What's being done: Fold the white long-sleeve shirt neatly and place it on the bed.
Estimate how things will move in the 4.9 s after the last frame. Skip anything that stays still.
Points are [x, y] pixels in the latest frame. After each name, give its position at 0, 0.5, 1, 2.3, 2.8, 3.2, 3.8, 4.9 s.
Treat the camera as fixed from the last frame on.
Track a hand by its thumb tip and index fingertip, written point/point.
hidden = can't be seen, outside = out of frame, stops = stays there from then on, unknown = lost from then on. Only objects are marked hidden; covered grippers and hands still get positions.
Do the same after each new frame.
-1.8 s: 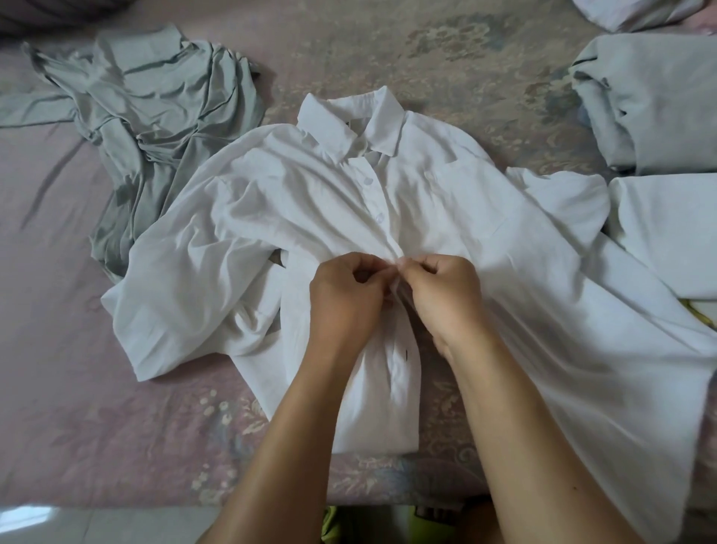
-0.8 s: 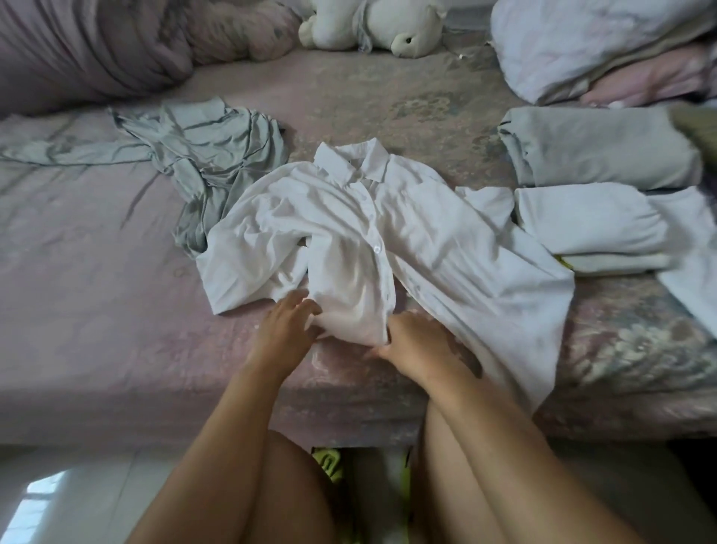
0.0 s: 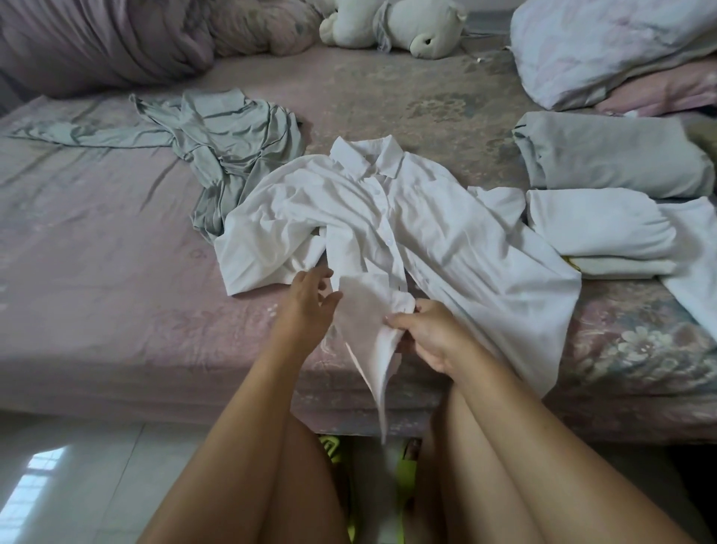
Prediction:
white long-sleeve button shirt: [394, 247] [398, 247] [397, 243] [400, 243] [400, 244] [401, 247] [402, 251] [410, 252]
left hand: [335, 292]/[330, 276] [361, 308]/[357, 311] [410, 278]/[386, 281] [408, 282]/[410, 287] [404, 279]/[413, 287] [416, 291]/[405, 300] [405, 337]/[405, 349] [433, 315]/[434, 319]
right hand: [382, 317]/[385, 313] [435, 291]/[426, 284] [428, 278]/[429, 287] [414, 274]/[421, 296] [416, 270]/[418, 287] [438, 278]/[439, 282] [452, 328]/[455, 333] [437, 310]/[433, 312]

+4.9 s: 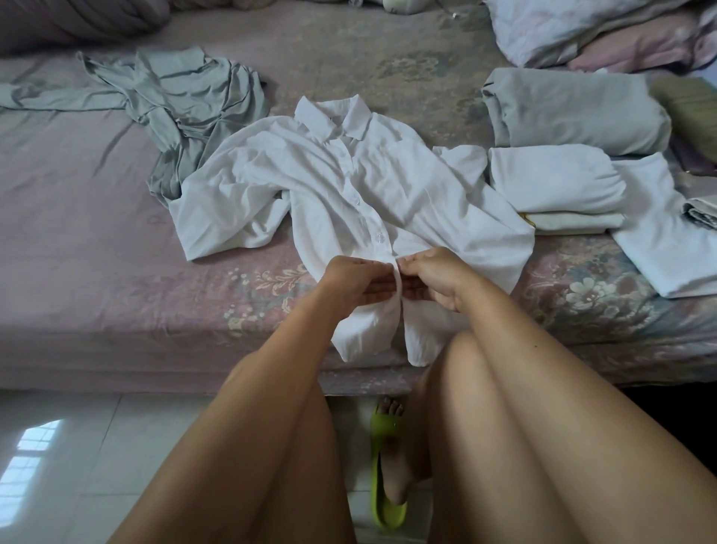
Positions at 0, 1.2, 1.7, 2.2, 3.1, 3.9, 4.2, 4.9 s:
white long-sleeve button shirt: [365, 209] [362, 208] [365, 215] [359, 196] [347, 183] hidden hidden hidden
left hand: [390, 271]/[390, 275] [381, 260]/[384, 267] [365, 320]/[346, 251] [362, 237]/[355, 202] [303, 116]/[296, 114] unknown
right hand: [395, 267]/[390, 269] [390, 253]/[391, 262] [415, 291]/[416, 252] [397, 238]/[394, 210] [370, 112]/[370, 108] unknown

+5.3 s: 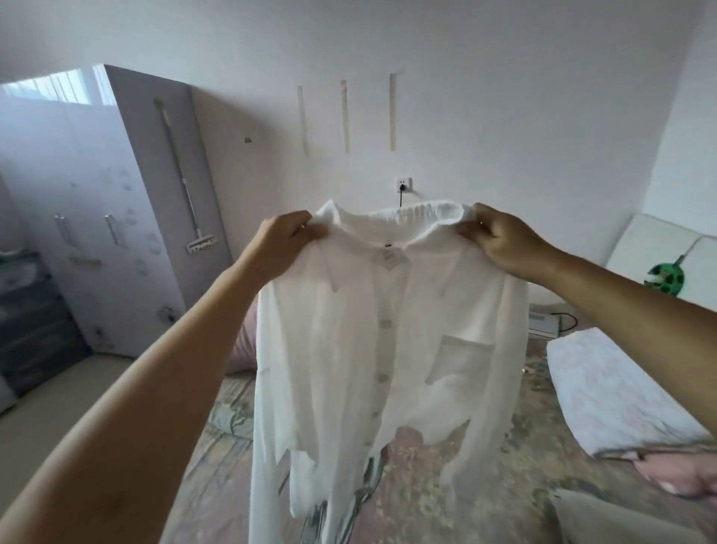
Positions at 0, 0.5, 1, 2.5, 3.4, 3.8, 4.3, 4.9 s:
white long-sleeve button shirt: [383, 359] [336, 494] [356, 512] [412, 508] [402, 523] [372, 502] [373, 509] [321, 485]
left hand: [323, 227]/[298, 242] [298, 403]/[288, 409] [333, 405]/[324, 414] [393, 432]/[386, 423] [317, 543]/[309, 526] [275, 483]/[277, 485] outside [228, 495]/[239, 499]
right hand: [454, 227]/[463, 238] [423, 430]/[426, 424] [430, 418]/[431, 416] [434, 438]/[441, 429] [355, 543]/[361, 526] [308, 537]/[317, 530] [305, 520]/[313, 494] [240, 507]/[241, 499]

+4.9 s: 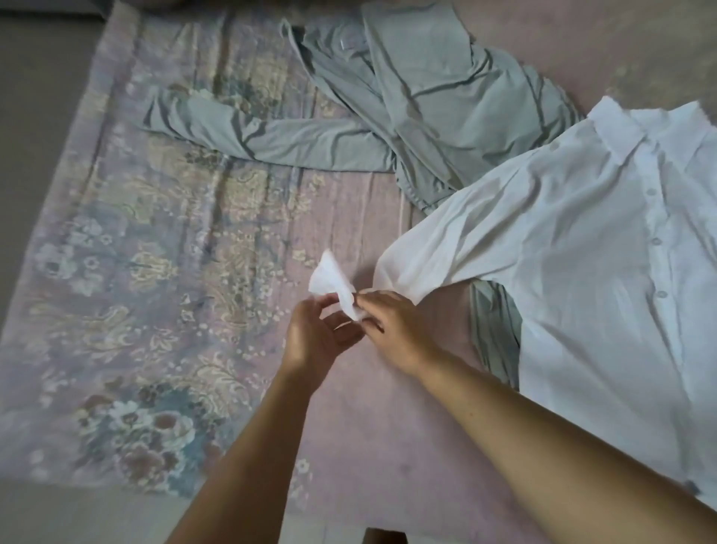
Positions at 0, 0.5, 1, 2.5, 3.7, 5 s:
white long-sleeve button shirt: [639, 308] [602, 302] [564, 256] [534, 228] [655, 311] [707, 334]
left hand: [323, 298]/[346, 299] [243, 293]/[240, 284] [237, 288]/[240, 313] [226, 235]/[216, 219] [421, 321]/[410, 287] [558, 363]/[550, 354]
right hand: [359, 317]/[351, 299] [370, 320]/[350, 305] [390, 234]/[383, 212] [397, 193]/[403, 191] [506, 346]/[513, 308] [627, 400]/[623, 391]

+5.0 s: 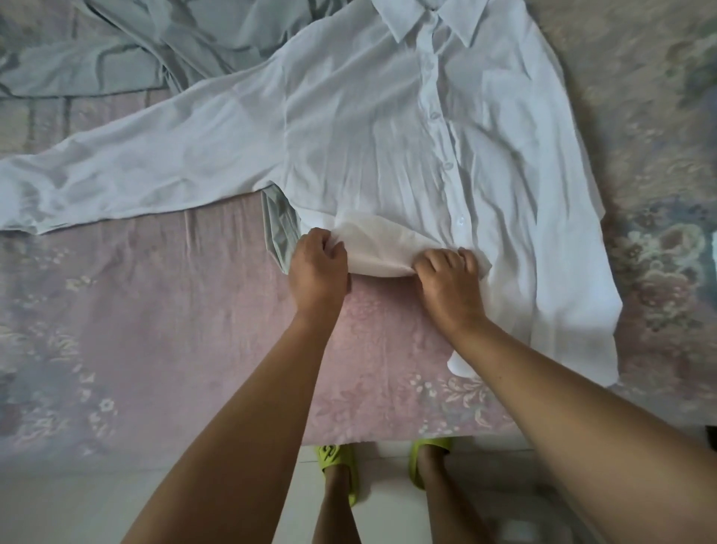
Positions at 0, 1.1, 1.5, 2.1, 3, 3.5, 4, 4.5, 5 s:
white long-sleeve button shirt: [448, 179] [443, 216] [452, 215] [471, 210] [503, 167] [435, 202] [435, 202] [435, 202] [445, 206]
left hand: [333, 246]/[328, 239] [307, 424]/[291, 412] [485, 426]/[492, 383] [704, 250]/[700, 168] outside outside [606, 247]/[598, 207] [411, 388]/[396, 332] [343, 387]/[320, 365]
right hand: [433, 278]/[423, 267] [429, 389]/[421, 364] [573, 339]/[600, 326] outside outside outside outside/[707, 148] [551, 349]/[548, 322] [577, 309]/[572, 295]

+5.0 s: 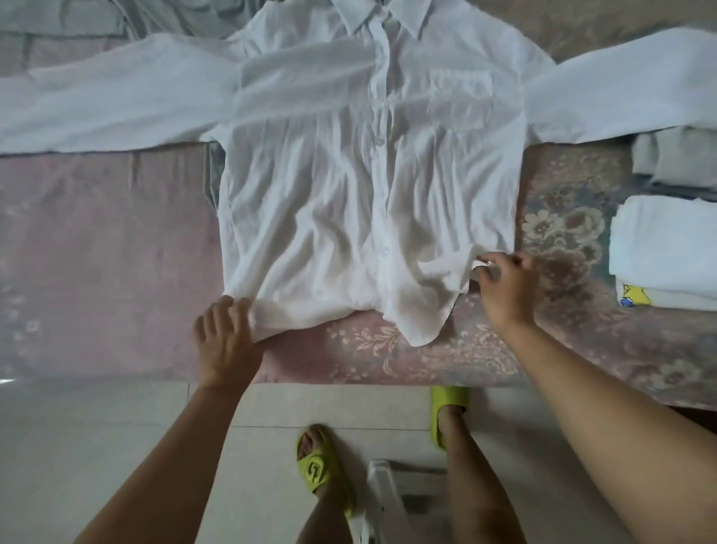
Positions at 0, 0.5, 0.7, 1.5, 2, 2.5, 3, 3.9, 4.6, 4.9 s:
white long-sleeve button shirt: [379, 174] [379, 175] [380, 179] [393, 225] [398, 241] [398, 264] [398, 264] [393, 252] [391, 259] [391, 259]
left hand: [265, 330]/[242, 305] [254, 329]/[251, 340] [210, 322]/[216, 317] [287, 340]/[289, 328] [275, 358]/[282, 364] [300, 373]/[261, 364] [362, 358]/[361, 353] [242, 381]/[244, 348] [229, 376]/[232, 345] [259, 384]/[285, 354]
right hand: [483, 273]/[482, 261] [482, 267]/[490, 263] [497, 263]/[494, 251] [516, 301]/[498, 292] [526, 326]/[517, 311] [507, 345]/[523, 323] [435, 359]/[425, 341] [539, 329]/[540, 321] [539, 344]/[539, 319] [538, 345]/[504, 328]

